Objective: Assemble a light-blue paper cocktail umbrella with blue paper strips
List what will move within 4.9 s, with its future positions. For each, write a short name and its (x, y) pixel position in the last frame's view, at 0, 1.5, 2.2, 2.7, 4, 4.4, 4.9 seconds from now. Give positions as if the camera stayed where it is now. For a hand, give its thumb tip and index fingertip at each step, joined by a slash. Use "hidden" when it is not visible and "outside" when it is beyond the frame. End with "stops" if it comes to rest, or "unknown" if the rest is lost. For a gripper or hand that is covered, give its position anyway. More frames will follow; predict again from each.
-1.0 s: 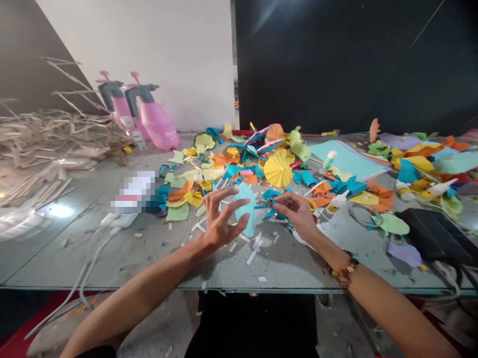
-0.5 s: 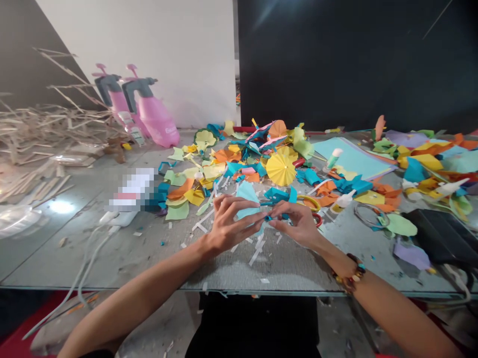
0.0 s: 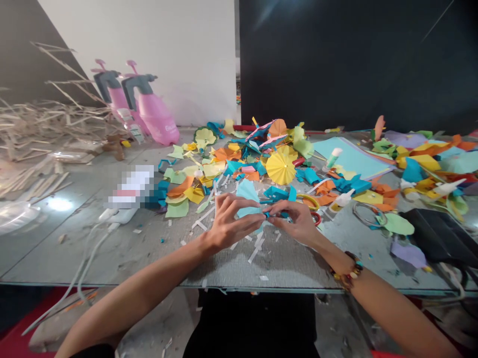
light-blue paper cocktail umbrella: (249, 204) (252, 202) (253, 205) (253, 212) (261, 191) (262, 194) (264, 195)
left hand: (261, 218)/(264, 217) (262, 218)/(261, 217) (237, 196)/(243, 187) (232, 205)/(234, 202) (245, 199)/(247, 194) (246, 201)/(250, 195) (245, 203)/(250, 196)
right hand: (269, 219)/(270, 216) (268, 217)/(267, 214) (281, 199)/(280, 197) (284, 191)/(279, 193) (291, 187)/(285, 188) stops

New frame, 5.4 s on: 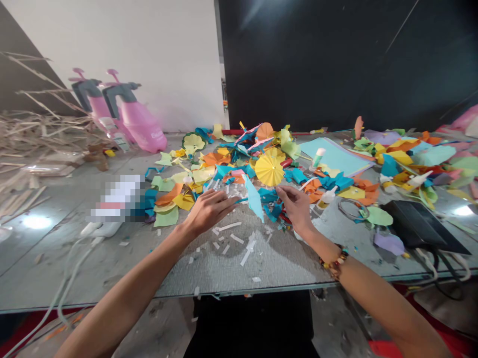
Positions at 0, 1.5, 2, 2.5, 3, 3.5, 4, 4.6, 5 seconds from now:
light-blue paper cocktail umbrella: (253, 198) (249, 199) (252, 201) (253, 203) (253, 203) (254, 204) (254, 202) (246, 196) (244, 205)
left hand: (236, 206)/(240, 199) (238, 205)/(242, 199) (241, 209)/(244, 204) (242, 210)/(245, 205) (241, 210)/(246, 204) (237, 211)/(245, 210) (242, 207)/(245, 200) (238, 202)/(240, 199) (233, 211)/(231, 216)

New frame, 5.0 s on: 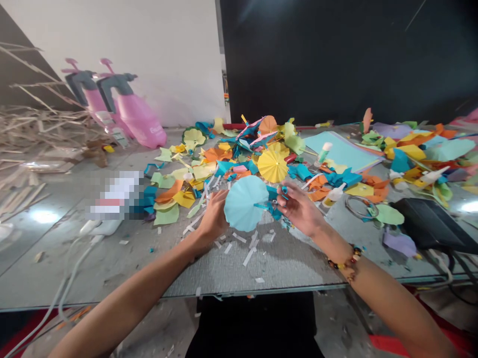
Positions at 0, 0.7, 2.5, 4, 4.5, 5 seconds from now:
light-blue paper cocktail umbrella: (246, 203) (247, 195) (244, 201) (241, 193) (240, 195) (240, 198)
white glue bottle with yellow label: (334, 197) (334, 197) (334, 197) hidden (285, 150) (266, 153)
left hand: (235, 209)/(233, 214) (233, 206)/(238, 207) (240, 212)/(243, 201) (229, 205)/(230, 208) unknown
right hand: (286, 190)/(280, 184) (285, 191)/(287, 184) (273, 194)/(277, 191) unknown

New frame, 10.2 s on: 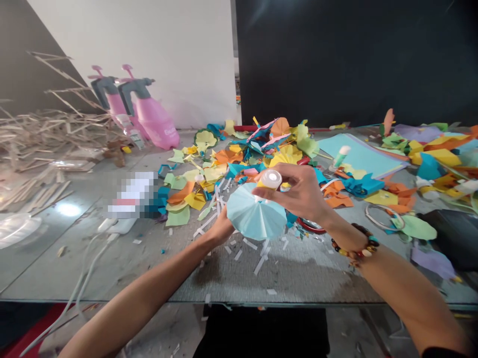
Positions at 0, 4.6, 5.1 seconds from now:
right hand: (252, 196)/(260, 187) (259, 177)/(264, 183) (264, 176)/(271, 184)

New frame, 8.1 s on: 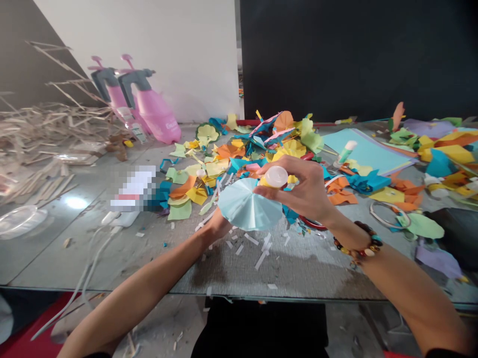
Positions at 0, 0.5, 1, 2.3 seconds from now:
white glue bottle with yellow label: (273, 180) (295, 154) (307, 170) (311, 177)
right hand: (254, 193)/(261, 179) (282, 152)/(286, 148) (307, 174)/(314, 171) (278, 208)/(274, 206)

